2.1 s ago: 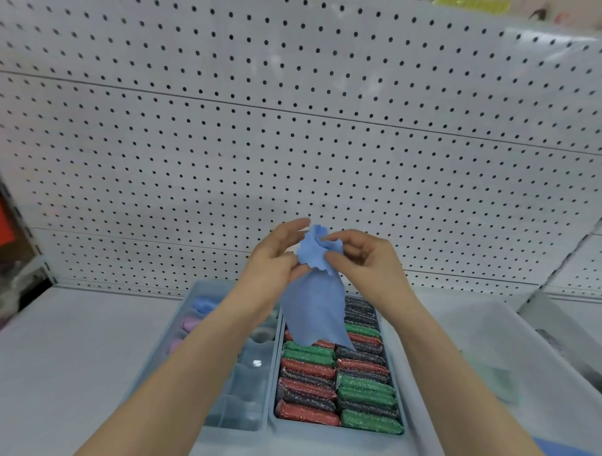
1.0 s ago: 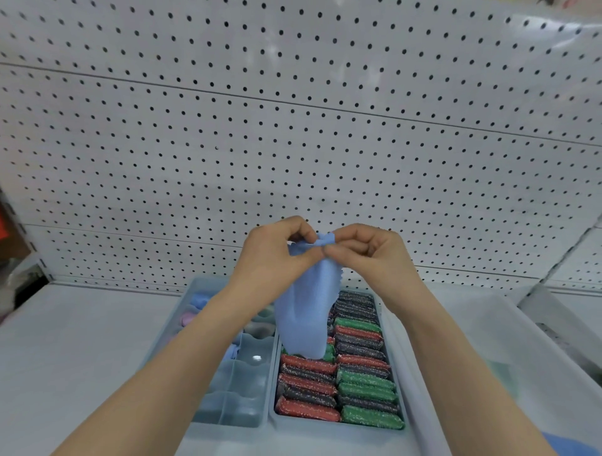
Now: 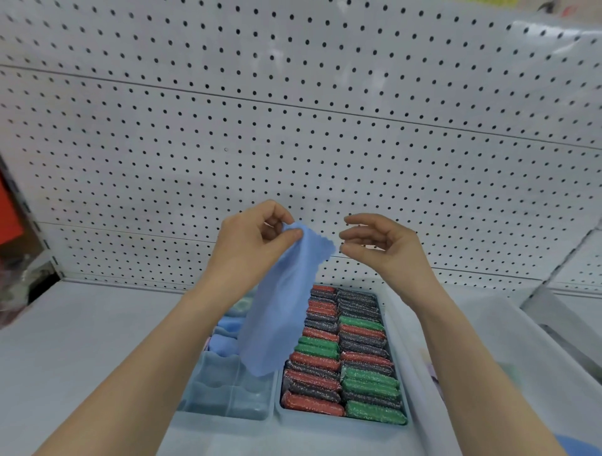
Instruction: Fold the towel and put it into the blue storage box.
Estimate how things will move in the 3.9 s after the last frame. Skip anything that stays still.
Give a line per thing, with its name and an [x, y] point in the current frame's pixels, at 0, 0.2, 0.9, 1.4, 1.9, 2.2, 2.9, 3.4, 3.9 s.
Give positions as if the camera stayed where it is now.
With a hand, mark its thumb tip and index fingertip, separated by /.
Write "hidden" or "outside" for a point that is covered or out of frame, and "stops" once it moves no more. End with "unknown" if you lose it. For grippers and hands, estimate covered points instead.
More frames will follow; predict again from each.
light blue towel: [280, 296] [283, 300] [295, 282] [312, 270] [309, 274] [321, 305] [316, 275] [307, 304] [306, 293]
left hand: [298, 231]/[293, 230] [295, 237]/[296, 236] [277, 225]/[282, 208] [274, 214]/[283, 214] [316, 233]/[325, 215] [306, 214]/[326, 222] [319, 280]/[319, 262] [303, 279]/[306, 264] [288, 264]/[294, 268]
right hand: [345, 246]/[346, 224] [329, 256]/[332, 227] [332, 254]/[331, 250] [359, 221]/[357, 220] [321, 242]/[322, 234] [325, 234]/[330, 231] [339, 200]/[344, 198] [318, 280]/[312, 269] [326, 266]/[311, 261]

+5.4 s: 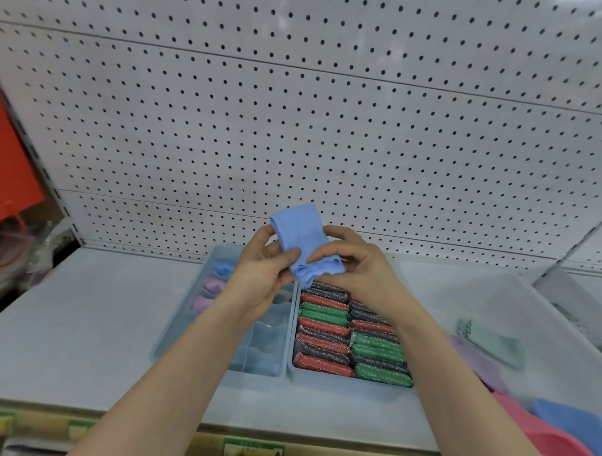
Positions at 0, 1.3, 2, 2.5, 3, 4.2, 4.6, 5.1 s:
light blue towel: [304, 243] [288, 303] [273, 311] [266, 319] hidden [272, 318] stops
lilac towel: [478, 362] [478, 362] [478, 362] [478, 362] hidden [405, 230] [380, 239] [346, 236]
left hand: [298, 252]/[291, 229] [271, 298]/[274, 294] [236, 320]/[245, 307] [237, 320]/[245, 306] [311, 308]/[320, 296] [414, 202]/[379, 209] [313, 188]/[312, 187] [291, 179]/[292, 179]
right hand: [314, 279]/[310, 259] [309, 296]/[284, 296] [282, 320]/[277, 306] [287, 342]/[273, 328] [404, 293]/[394, 285] [465, 161]/[461, 166] [459, 171]/[455, 164] [422, 189]/[423, 176]

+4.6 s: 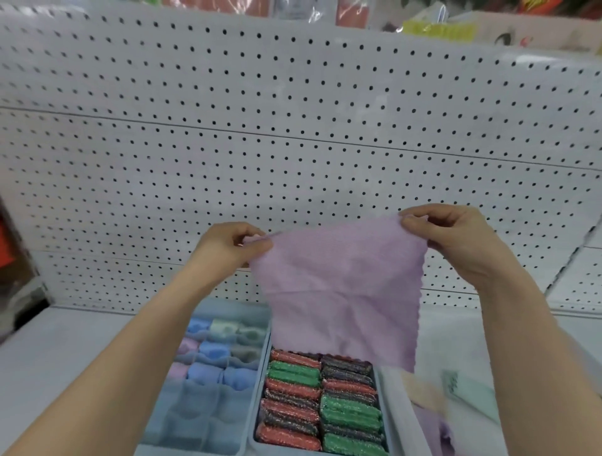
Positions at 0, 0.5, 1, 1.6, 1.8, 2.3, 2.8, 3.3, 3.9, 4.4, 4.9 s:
lilac towel: [340, 291] [306, 289] [297, 306] [318, 339] [271, 353] [272, 323] [274, 325] [274, 337] [282, 296] [283, 305] [281, 283]
left hand: [268, 244]/[267, 243] [245, 237]/[246, 237] [282, 298]/[277, 288] [239, 269]/[252, 263] [266, 278]/[279, 271] [269, 267]/[282, 249] [274, 267]/[282, 259] [285, 273]/[287, 238] [249, 261]/[252, 247] [255, 253]/[262, 243] [277, 234]/[272, 238]
right hand: [404, 225]/[400, 218] [375, 241]/[375, 228] [301, 240]/[302, 240] [306, 312]/[305, 304] [293, 287]/[290, 283] [282, 281]/[291, 276] [279, 274]/[285, 269] [279, 289]/[286, 278] [307, 233]/[315, 236] [309, 256]/[315, 255] [290, 227]/[299, 235]

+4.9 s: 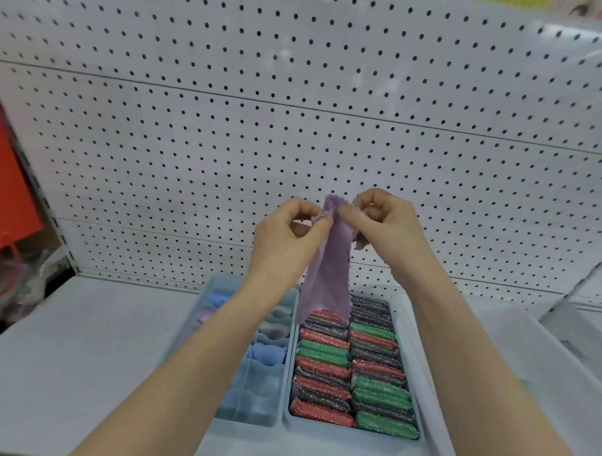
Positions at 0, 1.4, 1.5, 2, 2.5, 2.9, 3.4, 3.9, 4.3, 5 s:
lilac towel: [328, 265] [321, 281] [323, 280] [313, 313] [323, 267] [318, 283] [311, 269] [302, 256] [302, 270] [273, 335]
left hand: [330, 215]/[326, 219] [327, 229]/[331, 208] [327, 250]/[331, 228] [322, 274]/[318, 261] [302, 260]/[314, 248] [287, 248]/[313, 249] [308, 265]/[312, 259] [303, 275]/[300, 250] [315, 285]/[305, 267] [254, 327]/[255, 325]
right hand: [342, 208]/[350, 217] [331, 242]/[325, 227] [334, 240]/[329, 225] [327, 260]/[317, 280] [344, 265]/[334, 265] [343, 249]/[334, 224] [338, 269]/[324, 262] [324, 268]/[323, 271] [315, 279]/[329, 264] [291, 333]/[273, 336]

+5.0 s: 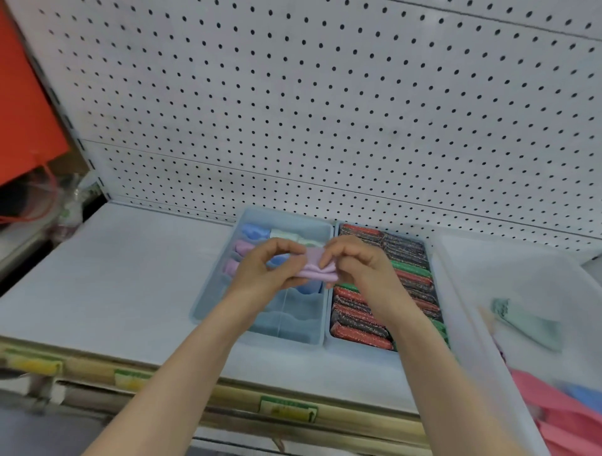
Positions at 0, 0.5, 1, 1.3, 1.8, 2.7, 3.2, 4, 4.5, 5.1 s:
lilac towel: [318, 265] [263, 273] [228, 287] stops
beige towel: [486, 318] [486, 318] [486, 318] [486, 318] [486, 318] [527, 288] [520, 245] [432, 254] [420, 239] [392, 229]
left hand: [301, 256]/[302, 254] [205, 275]/[207, 255] [208, 279]/[212, 263] [207, 280]/[214, 263] [290, 273]/[303, 258] [420, 313]/[428, 295] [473, 225]/[493, 215] [406, 216]/[408, 210] [394, 226]/[395, 219] [369, 204]/[378, 221]
right hand: [338, 264]/[322, 265] [271, 284]/[273, 274] [239, 290]/[238, 284] [238, 283]/[238, 283] [397, 268]/[392, 265] [516, 283]/[519, 277] [525, 209]/[506, 202] [407, 227]/[412, 227] [415, 220]/[420, 205] [397, 252]/[386, 236]

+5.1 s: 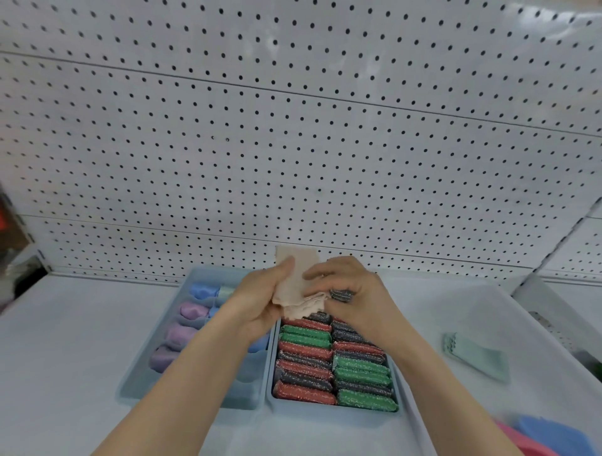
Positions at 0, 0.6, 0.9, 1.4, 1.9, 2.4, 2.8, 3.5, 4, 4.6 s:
beige towel: [298, 282] [306, 266] [309, 274] [299, 299] [261, 321] [203, 355] [203, 361] stops
lilac towel: [451, 409] [451, 409] [451, 409] [451, 409] [451, 409] hidden hidden hidden [446, 422] [514, 320]
left hand: [291, 257]/[306, 272] [306, 270]/[310, 256] [312, 287]/[306, 262] [286, 289]/[293, 291] [246, 324]/[246, 304] [173, 373]/[174, 382] [172, 374]/[173, 380] [339, 369]/[346, 361] [428, 368]/[436, 371] [493, 298]/[497, 293]
right hand: [320, 301]/[304, 288] [315, 287]/[327, 282] [315, 287]/[321, 266] [318, 301]/[305, 302] [267, 333]/[265, 318] [210, 362]/[210, 346] [214, 359]/[217, 353] [421, 359]/[415, 349] [463, 411]/[444, 401] [506, 284]/[511, 287]

